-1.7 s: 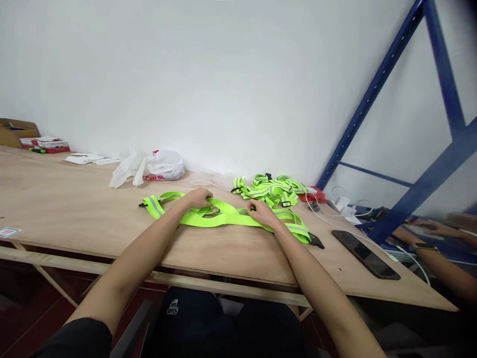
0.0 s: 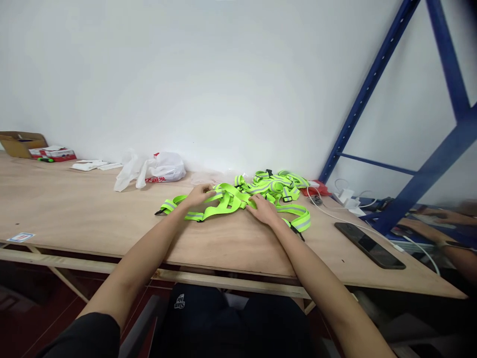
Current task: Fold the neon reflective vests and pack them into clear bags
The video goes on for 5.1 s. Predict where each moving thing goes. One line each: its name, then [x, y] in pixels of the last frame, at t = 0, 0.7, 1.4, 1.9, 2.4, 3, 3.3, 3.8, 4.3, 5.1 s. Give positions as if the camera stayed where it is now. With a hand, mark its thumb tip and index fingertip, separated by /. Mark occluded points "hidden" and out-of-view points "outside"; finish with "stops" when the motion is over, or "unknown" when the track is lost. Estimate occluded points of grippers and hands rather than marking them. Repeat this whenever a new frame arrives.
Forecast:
left hand: [218, 192]/[212, 194] [183, 172]/[191, 174] [203, 192]/[198, 189] [213, 204]/[218, 201] [216, 206]/[219, 199] [215, 193]/[210, 200] [207, 186]/[201, 194] [193, 176]/[193, 182] [191, 168]/[198, 175] [182, 172]/[186, 176]
right hand: [247, 206]/[248, 202] [249, 204]/[255, 213] [251, 204]/[252, 209] [240, 214]/[231, 207] [248, 212]/[237, 204] [255, 207]/[252, 205] [256, 206]/[255, 206] [267, 194]/[271, 195] [276, 189]/[282, 187] [276, 193]/[279, 187]

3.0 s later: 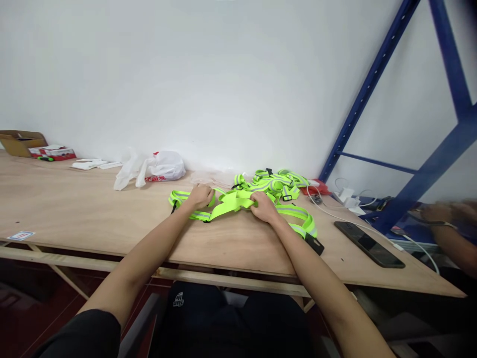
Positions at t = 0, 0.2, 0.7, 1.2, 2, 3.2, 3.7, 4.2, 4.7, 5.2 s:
neon reflective strap vest: [234, 203] [233, 202] [233, 199] [238, 201] [238, 204] [238, 204] [242, 205] [244, 204] [239, 202] [237, 199]
left hand: [215, 192]/[210, 199] [207, 185]/[201, 193] [193, 175]/[193, 181] [191, 167]/[198, 174] [182, 171]/[186, 175] [190, 174]/[194, 179] [227, 206]/[226, 196] [237, 220]/[239, 211] [219, 207]/[231, 198] [210, 186]/[210, 190]
right hand: [254, 206]/[251, 204] [256, 205]/[255, 205] [267, 193]/[270, 194] [276, 188]/[282, 186] [276, 192]/[279, 186] [278, 190]/[280, 187] [280, 190]/[281, 191] [266, 191]/[270, 187] [253, 207]/[258, 185] [260, 196]/[264, 197]

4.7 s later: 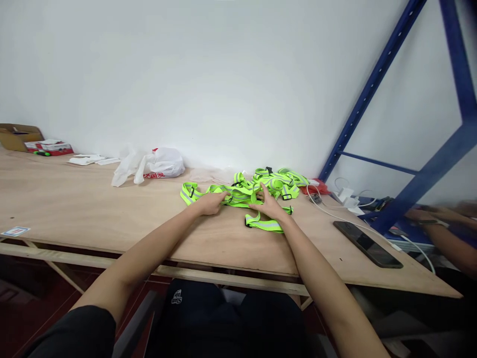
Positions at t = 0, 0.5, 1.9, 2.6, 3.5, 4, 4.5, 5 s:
neon reflective strap vest: [238, 200] [236, 197] [235, 201] [223, 201] [223, 197] [225, 200] [221, 201] [221, 198]
left hand: [218, 205]/[230, 196] [209, 184]/[209, 188] [214, 205]/[221, 195] [194, 195]/[194, 194] [222, 213]/[232, 214] [221, 209]/[219, 214] [246, 227]/[254, 222] [232, 220]/[244, 213]
right hand: [252, 205]/[257, 183] [260, 194]/[263, 195] [257, 199]/[259, 200] [253, 209]/[245, 210] [250, 198]/[251, 206] [258, 195]/[258, 204] [273, 189]/[273, 199] [269, 199]/[270, 204]

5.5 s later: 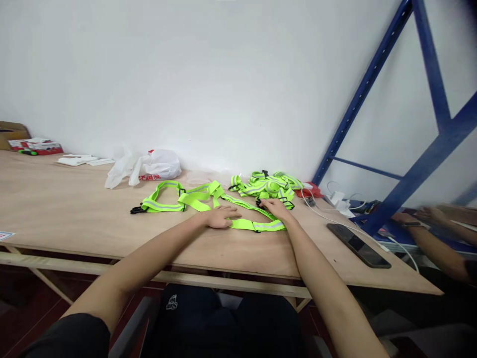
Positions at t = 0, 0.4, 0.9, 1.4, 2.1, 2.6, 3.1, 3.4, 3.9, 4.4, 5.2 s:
left hand: [231, 223]/[241, 216] [231, 225]/[242, 217] [233, 224]/[244, 218] [232, 223]/[244, 217] [245, 235]/[257, 230] [241, 222]/[246, 213] [235, 223]/[224, 215] [236, 222]/[241, 207] [232, 215]/[237, 204] [234, 219]/[235, 213] [239, 222]/[238, 216]
right hand: [261, 199]/[261, 206] [254, 195]/[254, 198] [264, 198]/[265, 200] [287, 228]/[276, 215] [289, 201]/[288, 193] [258, 202]/[250, 198] [248, 209]/[246, 198] [262, 226]/[260, 209] [265, 221]/[264, 207] [271, 215]/[271, 213] [272, 219]/[268, 219]

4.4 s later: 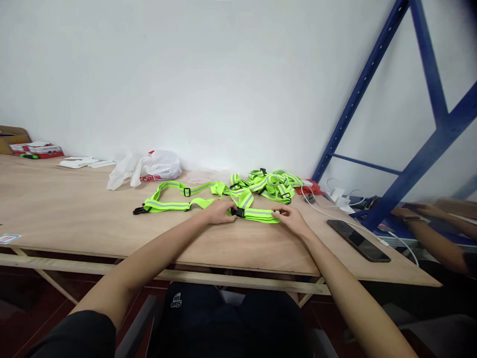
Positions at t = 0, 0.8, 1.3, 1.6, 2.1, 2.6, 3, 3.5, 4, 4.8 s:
neon reflective strap vest: [215, 198] [216, 200] [217, 201] [221, 211] [228, 221] [229, 220] [232, 220] [231, 223] stops
left hand: [236, 217]/[237, 211] [240, 219]/[240, 214] [237, 220]/[237, 215] [243, 243]/[247, 236] [198, 244]/[202, 225] [202, 242]/[200, 230] [229, 281]/[237, 248] [220, 260]/[223, 243] [155, 225]/[156, 216] [141, 234]/[138, 220]
right hand: [272, 212]/[271, 210] [273, 216]/[269, 216] [279, 220]/[270, 210] [296, 232]/[282, 224] [300, 246]/[291, 232] [279, 251]/[270, 240] [275, 244]/[271, 234] [269, 250]/[264, 243] [268, 250]/[265, 243] [270, 249]/[269, 244]

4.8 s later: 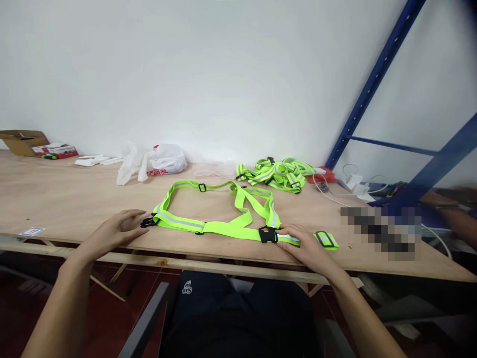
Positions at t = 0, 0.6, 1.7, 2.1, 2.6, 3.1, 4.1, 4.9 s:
right hand: [278, 240]/[277, 236] [279, 239]/[277, 236] [279, 240]/[275, 235] [278, 240]/[276, 234] [279, 240]/[276, 234] [279, 240]/[276, 234] [251, 194]/[253, 189] [271, 161]/[274, 163]

